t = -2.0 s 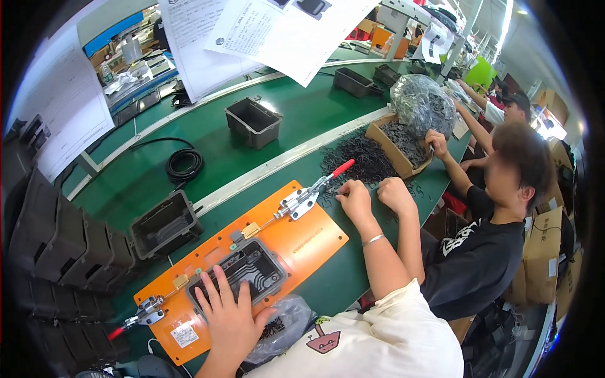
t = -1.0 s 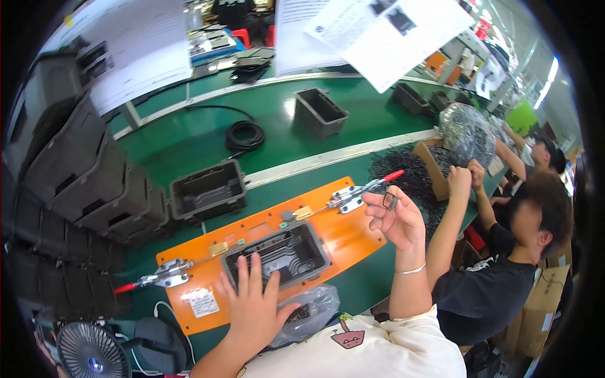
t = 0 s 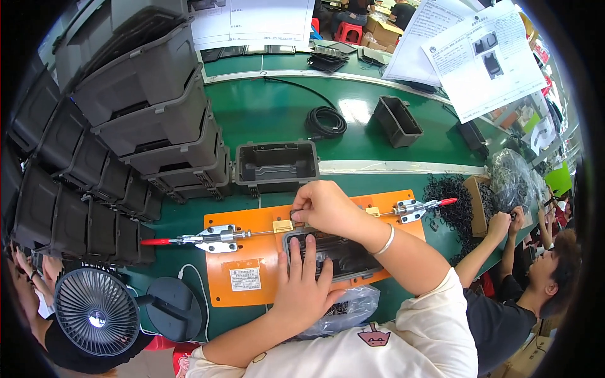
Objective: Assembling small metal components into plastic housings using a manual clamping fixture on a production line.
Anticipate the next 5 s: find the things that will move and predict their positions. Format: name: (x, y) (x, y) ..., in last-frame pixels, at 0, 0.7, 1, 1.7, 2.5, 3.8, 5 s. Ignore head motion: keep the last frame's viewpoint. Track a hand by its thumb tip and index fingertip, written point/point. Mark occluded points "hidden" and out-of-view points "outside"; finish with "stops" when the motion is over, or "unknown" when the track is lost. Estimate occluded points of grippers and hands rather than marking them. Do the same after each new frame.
left hand: (340, 292)/(326, 263) (330, 324)/(337, 311) (314, 323)/(314, 317) (310, 322)/(317, 316) (188, 246)/(163, 232) (354, 237)/(344, 218) (289, 253)/(268, 259)
right hand: (296, 215)/(299, 209) (309, 249)/(312, 246) (343, 314)/(341, 309) (372, 220)/(371, 209) (295, 223)/(296, 206) (466, 193)/(451, 192) (381, 241)/(395, 240)

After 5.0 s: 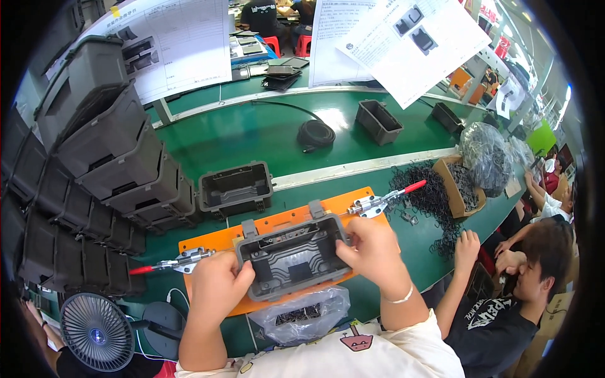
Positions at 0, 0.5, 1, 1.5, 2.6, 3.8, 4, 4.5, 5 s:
dark gray plastic housing: (293, 257) (300, 251) (283, 239) (304, 151) (286, 138) stops
dark gray plastic housing: (235, 189) (235, 189) (235, 189) (237, 189) (288, 249) (287, 261) stops
small gray latch with wire loop: (250, 229) (240, 226) (279, 232) hidden hidden hidden hidden hidden hidden
small gray latch with wire loop: hidden hidden hidden hidden (425, 228) (309, 267) (302, 267) (287, 287) (297, 281)
small gray latch with wire loop: hidden hidden hidden hidden hidden (245, 268) (263, 279) (281, 291) (289, 291)
left hand: (250, 266)/(233, 274) (252, 250)/(244, 255) (276, 274)/(255, 292) (235, 221)/(236, 203) (285, 290)/(280, 287) (250, 276)/(245, 255) (264, 286)/(263, 267) (283, 299)/(288, 292) (289, 299)/(293, 293)
right hand: (338, 242)/(352, 239) (331, 280)/(350, 285) (327, 218)/(341, 216) (325, 140)/(332, 140) (433, 219)/(425, 219) (313, 275)/(302, 253) (308, 276)/(300, 254) (300, 282)/(289, 283) (304, 282)/(299, 264)

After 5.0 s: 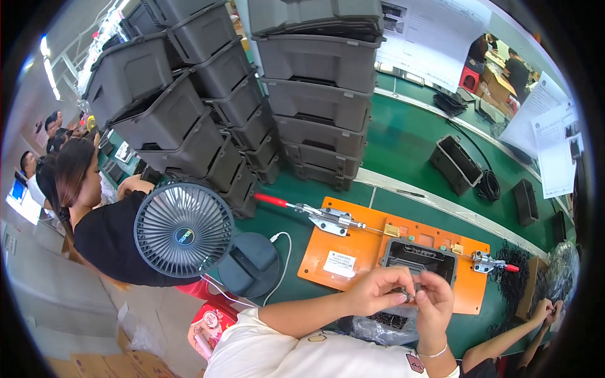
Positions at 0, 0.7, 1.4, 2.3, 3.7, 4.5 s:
small gray latch with wire loop: (418, 288) (447, 244) stops
small gray latch with wire loop: (405, 293) (399, 276) (389, 242) (399, 229) (403, 231) (403, 231)
left hand: (404, 300)/(411, 296) (392, 279)/(401, 275) (380, 246)/(388, 236) (398, 228)/(398, 212) (374, 327)/(380, 322) (374, 236)/(383, 226)
right hand: (417, 293)/(422, 274) (445, 242)/(448, 238) (432, 269)/(443, 257) (395, 302)/(412, 297) (406, 323)/(406, 318) (454, 263)/(458, 251)

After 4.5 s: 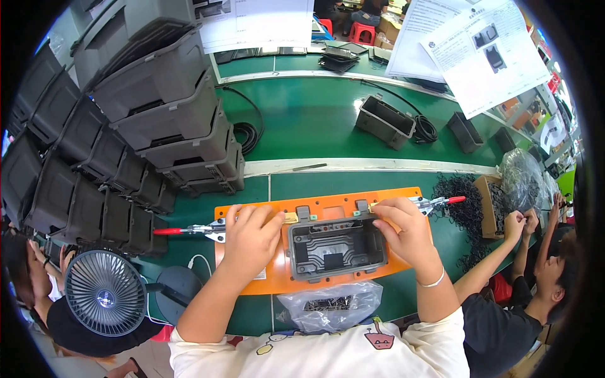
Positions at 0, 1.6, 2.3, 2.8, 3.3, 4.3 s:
red-handled toggle clamp lever: (170, 232) (175, 217) (171, 232) stops
small gray latch with wire loop: (303, 214) (303, 214) (303, 214) (303, 214) (303, 214) (293, 205)
left hand: (277, 228)/(282, 215) (196, 198)/(191, 208) (359, 225)/(349, 210) (359, 224)/(348, 212) (356, 221)/(346, 211) (285, 248)/(266, 249)
right hand: (380, 222)/(378, 209) (335, 196)/(341, 182) (485, 170)/(471, 175) (479, 173)/(468, 170) (380, 192)/(380, 184) (383, 234)/(398, 231)

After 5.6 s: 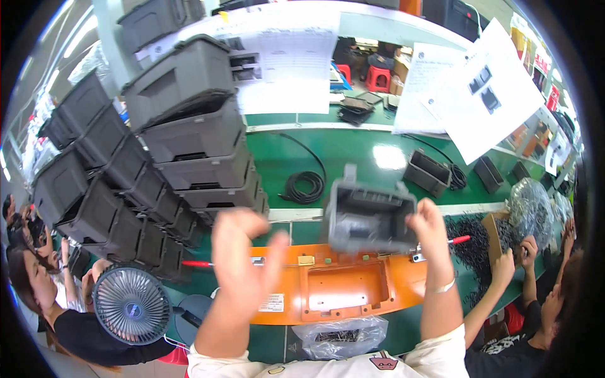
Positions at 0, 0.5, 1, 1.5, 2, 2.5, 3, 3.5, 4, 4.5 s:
dark gray plastic housing: (371, 217) (383, 178) stops
dark gray plastic housing: (180, 80) (191, 77) (270, 182) (338, 315) (351, 277) (344, 285) stops
small gray latch with wire loop: hidden hidden hidden hidden hidden hidden hidden (426, 286) (361, 298) (350, 309)
small gray latch with wire loop: hidden hidden hidden hidden hidden hidden hidden hidden (321, 295) (335, 304)
left hand: (282, 236)/(266, 227) (185, 65)/(161, 57) (290, 243)/(283, 230) (311, 320)/(326, 306) (282, 292)/(302, 270) (327, 308)/(314, 293) (327, 308)/(312, 294) (344, 309)/(343, 297) (323, 299)/(321, 291) (336, 309)/(341, 304)
right hand: (408, 217)/(416, 217) (397, 187)/(404, 184) (421, 284)/(427, 203) (392, 338)/(408, 272) (352, 311)/(353, 304) (454, 265)/(467, 262) (445, 251)/(451, 250) (434, 288)/(423, 281) (377, 289)/(361, 286) (348, 318)/(356, 301)

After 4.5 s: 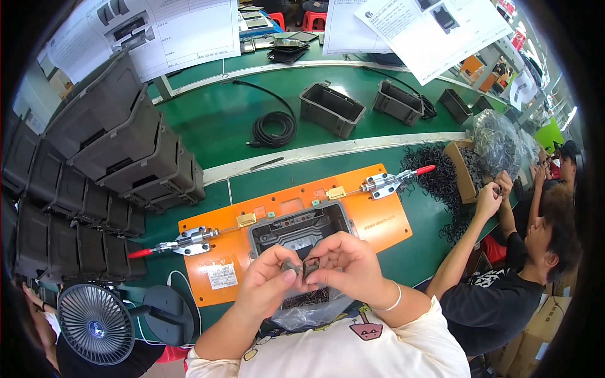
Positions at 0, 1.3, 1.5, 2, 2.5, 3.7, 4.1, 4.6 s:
small gray latch with wire loop: (310, 268) (316, 257) (328, 194) (320, 193) stops
small gray latch with wire loop: (289, 267) (301, 270) (284, 263) (281, 254) (282, 249) (259, 211) stops
left hand: (292, 273)/(296, 266) (301, 276)/(298, 265) (290, 265)/(290, 251) (284, 259)/(279, 248) (282, 255)/(280, 245) (261, 217)/(262, 199) (301, 320)/(303, 314) (294, 316)/(294, 311)
right hand: (310, 279)/(314, 258) (314, 259)/(315, 251) (333, 191)/(333, 186) (318, 190)/(323, 189) (320, 194)/(320, 181) (314, 239)/(324, 192) (328, 308)/(323, 302) (338, 264)/(328, 264)

